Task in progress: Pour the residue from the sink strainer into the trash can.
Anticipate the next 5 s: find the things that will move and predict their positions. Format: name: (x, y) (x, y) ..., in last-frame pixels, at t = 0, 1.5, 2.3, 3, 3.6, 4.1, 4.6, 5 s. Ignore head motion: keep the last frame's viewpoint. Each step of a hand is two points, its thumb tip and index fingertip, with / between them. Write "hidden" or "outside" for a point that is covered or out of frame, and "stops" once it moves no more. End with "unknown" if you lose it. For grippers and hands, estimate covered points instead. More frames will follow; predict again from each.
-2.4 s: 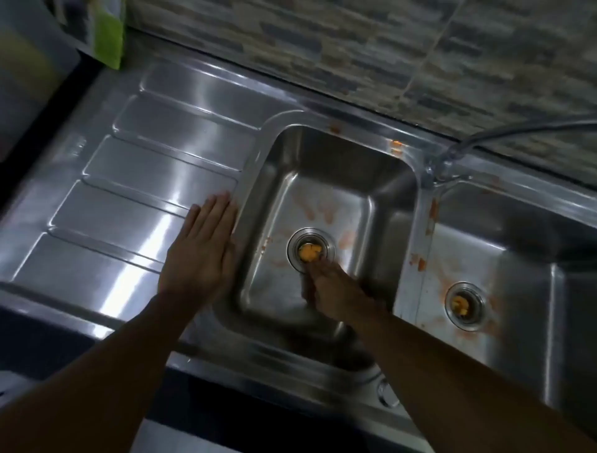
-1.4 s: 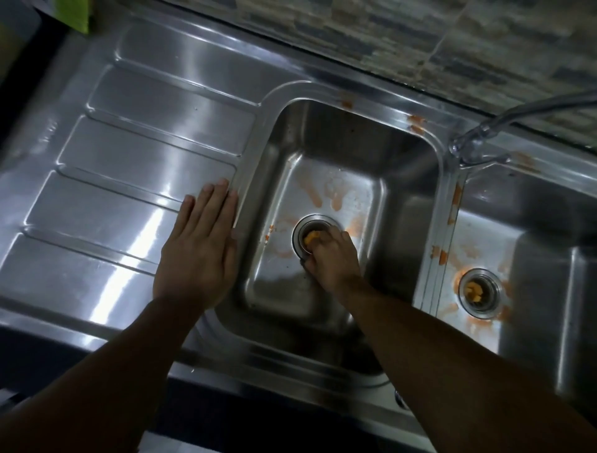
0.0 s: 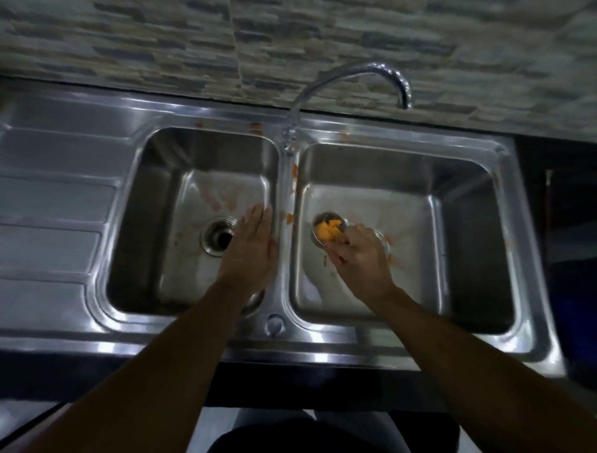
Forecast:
metal sink strainer basket: (328, 229) (339, 262) stops
metal sink strainer basket: (368, 249) (368, 249) (370, 248) (399, 266) stops
thin red paintbrush: (548, 210) (548, 210) (548, 210) (548, 210) (548, 210) (562, 217) (537, 221) (463, 299)
left hand: (274, 231)/(267, 202) (319, 262)/(320, 246) (317, 262)/(318, 249) (315, 259)/(319, 249) (358, 294)/(343, 285) (367, 305)/(357, 294) (363, 302)/(358, 290) (357, 294)/(342, 284)
right hand: (332, 244)/(333, 246) (370, 268)/(368, 252) (373, 272)/(371, 257) (389, 269)/(396, 273) (460, 257)/(457, 247) (557, 242)/(558, 237) (519, 228)/(537, 197) (445, 291)/(449, 282)

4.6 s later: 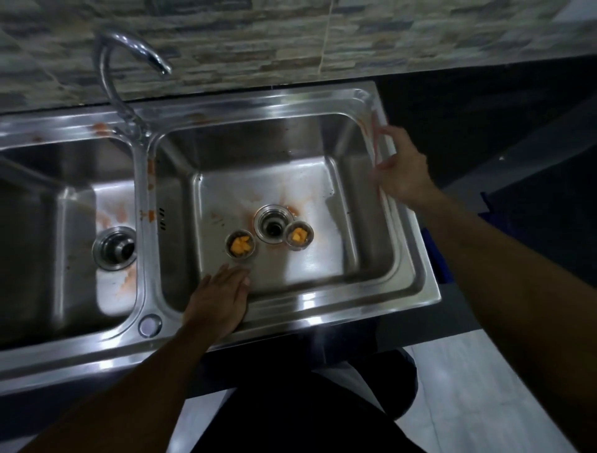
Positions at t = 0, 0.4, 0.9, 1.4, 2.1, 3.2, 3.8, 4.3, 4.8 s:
metal sink strainer basket: (241, 245) (241, 245) (243, 244) (255, 243) (456, 375) (398, 385) (397, 381) (392, 378) (389, 377)
thin red paintbrush: (377, 159) (312, 253) (315, 271) (317, 281) outside (412, 452) (413, 444) (411, 450) outside
left hand: (243, 279)/(246, 269) (239, 273)/(231, 266) (252, 263)/(231, 227) (261, 262)/(258, 231) (464, 416)/(475, 360) (395, 402)/(409, 379) (396, 396)/(408, 375) (389, 392)/(402, 373) (387, 391)/(398, 372)
right hand: (369, 170)/(377, 135) (302, 250)/(303, 241) (315, 276)/(314, 265) (315, 276)/(315, 262) outside/(554, 435) (412, 427)/(416, 415) (411, 419)/(416, 407) (409, 425)/(412, 414) (413, 429)/(415, 417)

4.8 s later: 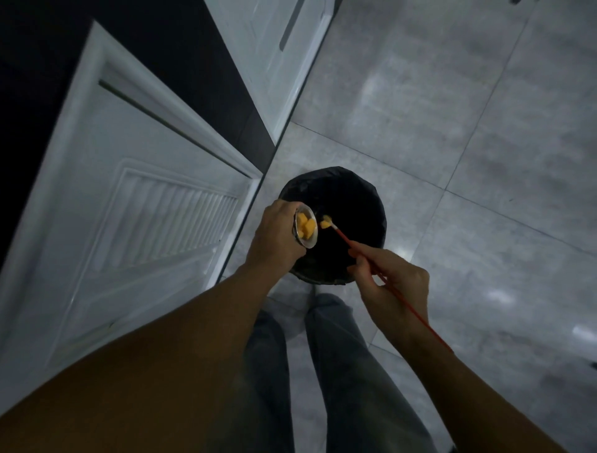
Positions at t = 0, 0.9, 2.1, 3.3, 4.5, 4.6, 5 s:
metal sink strainer basket: (305, 225) (312, 219) (307, 213) hidden outside outside outside
thin red paintbrush: (387, 284) (364, 266) (358, 267) hidden outside outside outside
left hand: (310, 245)/(304, 209) (317, 237)/(308, 200) (311, 233)/(302, 193) unknown
right hand: (360, 258)/(352, 241) (338, 244)/(326, 226) (330, 244)/(320, 231) unknown

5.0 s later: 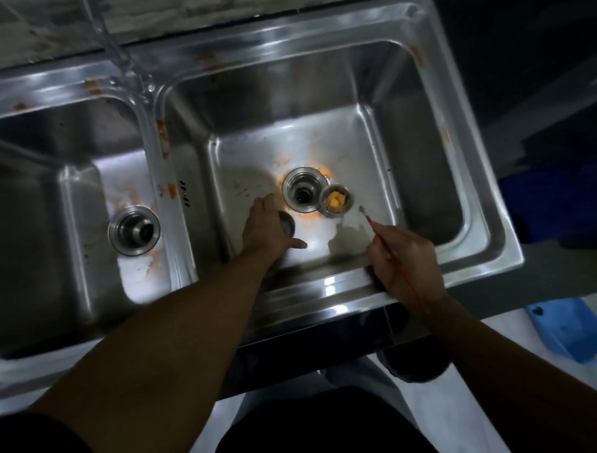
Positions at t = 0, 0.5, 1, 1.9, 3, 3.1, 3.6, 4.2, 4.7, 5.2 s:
metal sink strainer basket: (336, 200) (336, 200) (330, 195) (562, 369) (447, 341) (444, 343) (436, 343) stops
thin red paintbrush: (389, 254) (409, 254) (410, 246) outside (473, 403) (470, 403) (457, 402) (455, 402) (459, 403) (461, 397)
left hand: (308, 245)/(274, 196) (352, 223)/(324, 183) (342, 212)/(328, 178) (557, 404)/(578, 353) (442, 354)/(453, 331) (440, 355)/(450, 334) (430, 353)/(442, 336) (427, 353)/(439, 337) (425, 351)/(437, 331) (427, 351)/(438, 331)
right hand: (378, 237)/(368, 221) (392, 239)/(386, 220) (402, 234)/(393, 224) outside (470, 379)/(471, 366) (468, 381)/(469, 367) (455, 378)/(456, 365) (451, 377)/(452, 365) (455, 381)/(457, 369) (456, 374)/(459, 363)

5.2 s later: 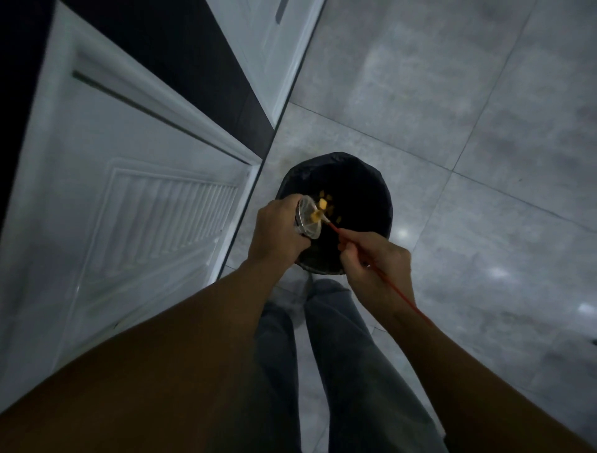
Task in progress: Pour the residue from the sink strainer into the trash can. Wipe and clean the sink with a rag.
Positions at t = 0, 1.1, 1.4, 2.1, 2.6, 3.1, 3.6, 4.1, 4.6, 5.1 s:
metal sink strainer basket: (309, 217) (290, 228) (161, 272) outside outside outside outside stops
thin red paintbrush: (375, 269) (387, 291) (423, 373) hidden outside outside outside hidden outside hidden
left hand: (313, 240)/(305, 201) (304, 265)/(280, 197) (211, 361)/(96, 217) unknown
right hand: (348, 243)/(338, 225) (376, 265)/(358, 235) (389, 318)/(339, 246) unknown

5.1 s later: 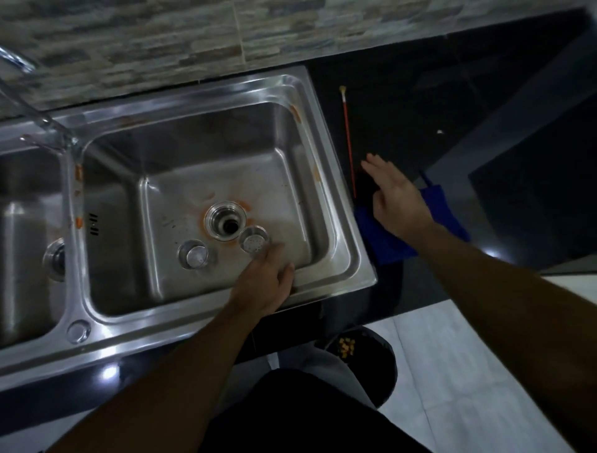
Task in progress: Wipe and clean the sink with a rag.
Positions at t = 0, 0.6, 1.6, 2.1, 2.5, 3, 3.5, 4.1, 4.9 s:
blue rag: (410, 227) (410, 227) (222, 245) (61, 274) (61, 238) (60, 216) (61, 173) (64, 187) (62, 171)
left hand: (291, 265)/(284, 245) (390, 251)/(388, 219) (117, 299)/(122, 286) (22, 336)/(28, 319) (22, 328)/(38, 321) (30, 335)/(41, 325) (23, 336)/(38, 326) outside outside
right hand: (382, 193)/(369, 162) (419, 249)/(423, 212) (245, 262)/(218, 228) (70, 297)/(59, 260) (57, 264)/(65, 230) (62, 243)/(58, 213) (66, 194)/(63, 169) (83, 219)/(58, 180) (37, 180)/(39, 153)

